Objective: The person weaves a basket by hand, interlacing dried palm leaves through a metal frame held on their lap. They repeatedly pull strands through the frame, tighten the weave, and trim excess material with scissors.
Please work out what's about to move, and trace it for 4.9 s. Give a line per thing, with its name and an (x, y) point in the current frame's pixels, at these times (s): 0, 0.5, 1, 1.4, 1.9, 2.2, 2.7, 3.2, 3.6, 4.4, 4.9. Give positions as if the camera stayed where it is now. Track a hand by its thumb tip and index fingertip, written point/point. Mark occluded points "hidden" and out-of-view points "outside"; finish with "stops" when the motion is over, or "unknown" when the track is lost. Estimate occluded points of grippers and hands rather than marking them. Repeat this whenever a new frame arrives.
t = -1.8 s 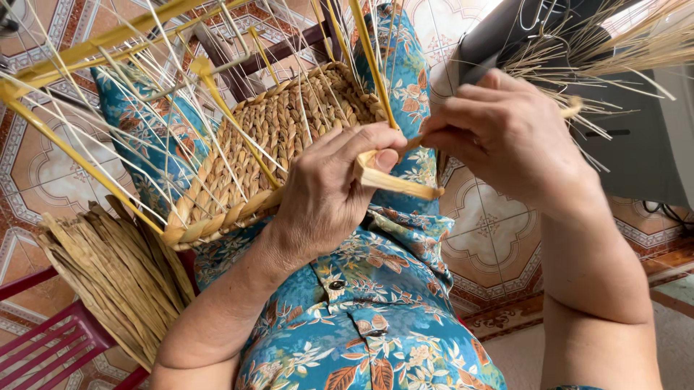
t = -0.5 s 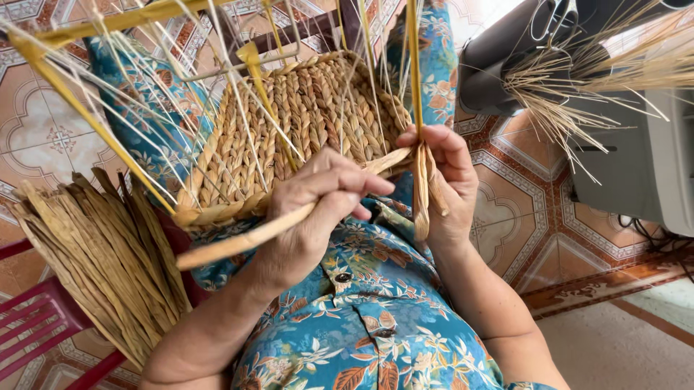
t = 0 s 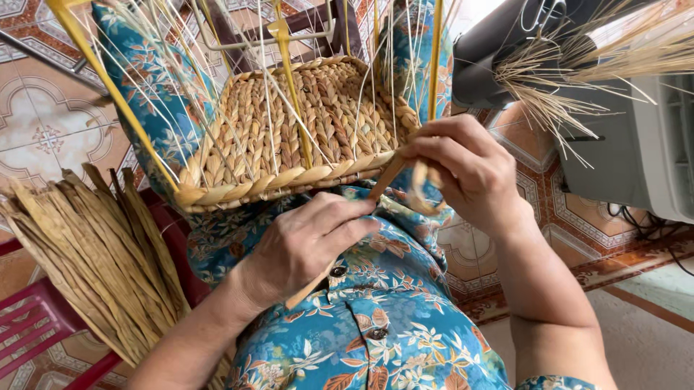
woven basket on yellow metal frame: (298, 125) (295, 123) (289, 122) (286, 120) (288, 118) (292, 117) (295, 117) (290, 116) (285, 117) (296, 116) (294, 114)
left hand: (353, 230)/(372, 216) (433, 190)/(427, 181) (352, 159)/(368, 135) (404, 152)/(396, 149) (348, 165)/(338, 152) (367, 182)/(360, 159) (354, 182)/(366, 153) (392, 152)/(373, 140) (395, 151)/(390, 153) (368, 178)/(352, 168) (311, 195)/(313, 162)
right hand: (419, 156)/(412, 139) (432, 168)/(409, 133) (402, 145)/(413, 134) (412, 135)/(414, 120) (396, 142)/(403, 136) (401, 127)/(411, 127) (432, 128)/(424, 110) (384, 139)/(389, 134) (387, 132)/(391, 127) (386, 133)/(395, 130) (383, 149)/(385, 132)

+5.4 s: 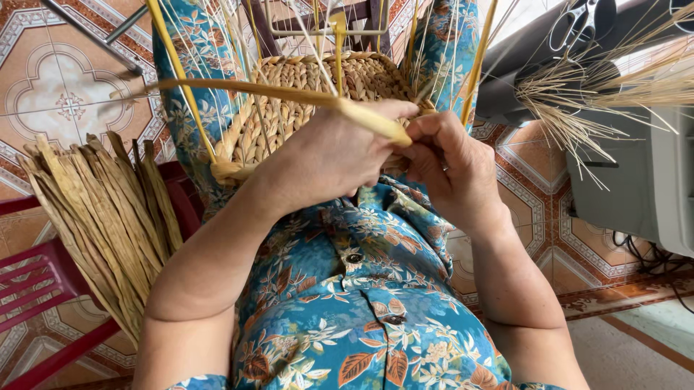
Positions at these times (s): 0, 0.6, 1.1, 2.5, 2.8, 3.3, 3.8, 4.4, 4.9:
woven basket on yellow metal frame: (320, 97) (329, 101) (336, 99) (328, 94) (333, 80) (323, 91) (350, 93) (344, 90) (323, 103)
dried palm leaf strand: hidden hidden hidden hidden hidden hidden (85, 184) (63, 198) (224, 258)
left hand: (396, 144)/(390, 141) (369, 203)/(344, 132) (343, 169)/(337, 149) (387, 164)/(389, 144) (350, 146)/(343, 113) (257, 176)/(248, 163) (126, 191)/(120, 193) (55, 189)/(61, 182) (297, 276)/(296, 235)
right hand: (411, 140)/(416, 137) (395, 138)/(392, 137) (404, 131)/(410, 132) (386, 135)/(384, 123) (387, 128)/(390, 118) (461, 112)/(464, 94) (544, 103)/(534, 106) (508, 110)/(505, 112) (418, 266)/(429, 227)

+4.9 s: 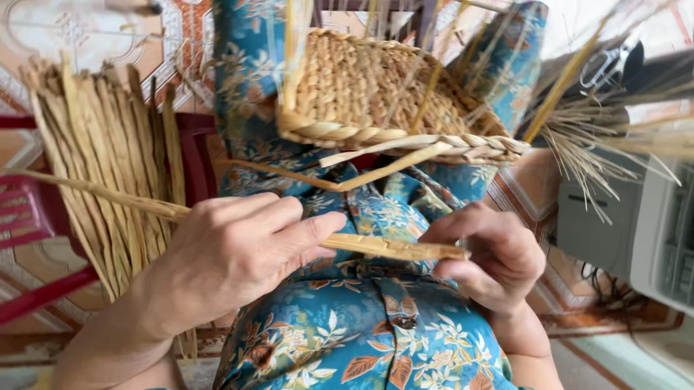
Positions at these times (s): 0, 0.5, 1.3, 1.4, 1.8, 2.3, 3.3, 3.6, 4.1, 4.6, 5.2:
woven basket on yellow metal frame: (385, 92) (389, 94) (388, 92) (390, 90) (386, 88) (407, 85) (390, 87) (389, 90) (381, 94) (389, 94) (389, 95)
dried palm leaf strand: (255, 225) (272, 195) (214, 177) (210, 168) (220, 186) (340, 98) (166, 202) (173, 239) (351, 180) (288, 206) (193, 207)
left hand: (321, 257)/(330, 216) (402, 208)/(412, 173) (406, 164)/(408, 141) (407, 156)/(400, 148) (385, 180)/(417, 137) (394, 157)/(385, 121) (424, 105)/(414, 47) (336, 121)/(347, 112) (275, 202)/(286, 180) (267, 303)/(269, 293) (368, 163)/(371, 156)
right hand: (446, 267)/(460, 232) (463, 171)/(462, 162) (431, 188)/(445, 184) (432, 181)/(445, 177) (433, 122)/(439, 127) (404, 145)/(409, 132) (405, 128)/(406, 124) (430, 134)/(432, 109) (411, 139)/(422, 115) (424, 138)/(432, 110) (430, 134)/(434, 102)

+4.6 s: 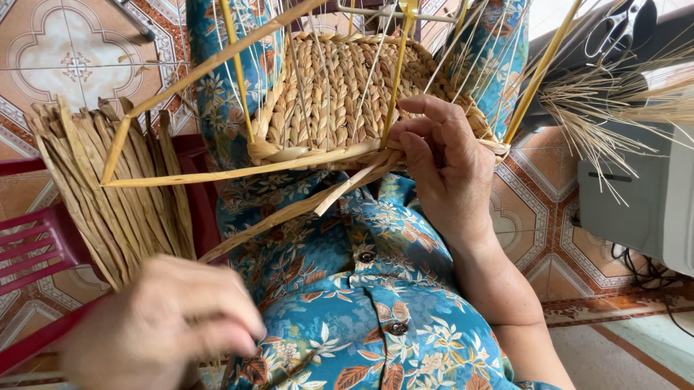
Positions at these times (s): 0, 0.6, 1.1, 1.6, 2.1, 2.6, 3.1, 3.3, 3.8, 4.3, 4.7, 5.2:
dried palm leaf strand: (271, 220) (180, 231) (129, 158) (327, 33) (153, 209) (262, 163) (161, 199) (44, 238) (122, 209) (150, 262) (168, 255) (148, 123)
left hand: (257, 318)/(261, 307) (351, 167)/(352, 160) (363, 168)/(348, 145) (376, 125)/(372, 127) (345, 169)/(338, 127) (233, 176)/(241, 147) (323, 167)/(334, 134) (283, 174)/(281, 151) (352, 112)/(344, 117) (311, 155)/(294, 123) (330, 177)/(337, 145) (298, 186)/(272, 165)
right hand: (408, 134)/(411, 106) (411, 131)/(411, 97) (365, 148)/(369, 126) (406, 125)/(406, 110) (374, 145)/(362, 141) (370, 133)/(370, 135) (403, 142)/(391, 123) (346, 158)/(345, 134) (368, 128)/(372, 123) (348, 145)/(341, 138) (366, 126)/(369, 120) (323, 155)/(325, 137)

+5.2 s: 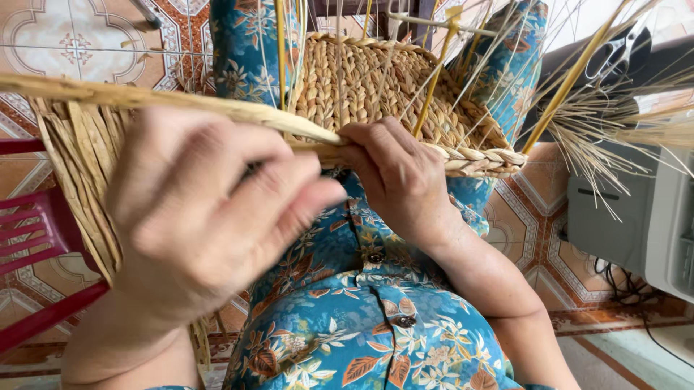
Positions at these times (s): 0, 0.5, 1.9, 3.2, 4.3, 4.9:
woven basket on yellow metal frame: (390, 95) (401, 87) (408, 95) (409, 92) (411, 95) (405, 104)
dried palm leaf strand: (184, 102) (392, 42) (98, 194) (309, 135) (312, 32) (269, 46)
left hand: (329, 174)/(307, 151) (350, 116)/(346, 123) (330, 136)/(306, 146) (286, 141)/(274, 121) (290, 103)/(306, 80) (214, 111)/(213, 115)
right hand: (343, 149)/(348, 132) (378, 117)/(374, 113) (349, 124)/(353, 117) (347, 107)/(358, 94) (328, 101)/(340, 86) (286, 136)/(292, 99)

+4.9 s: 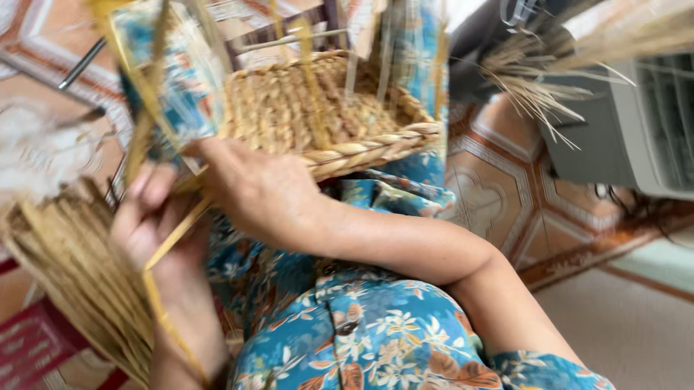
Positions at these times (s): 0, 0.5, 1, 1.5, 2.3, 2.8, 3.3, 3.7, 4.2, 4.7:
woven basket on yellow metal frame: (320, 114) (283, 126) (288, 127) (288, 127) (288, 127) (288, 127) (288, 127) (288, 127) (292, 121) (291, 115)
metal scissors: (518, 11) outside outside outside hidden hidden (631, 26) (479, 150) (447, 161) (433, 172)
dried palm leaf strand: (146, 114) (123, 201) (96, 173) stops
left hand: (139, 182)/(140, 186) (34, 177)/(50, 176) outside outside unknown
right hand: (209, 183)/(199, 149) (439, 122)/(411, 99) outside outside unknown

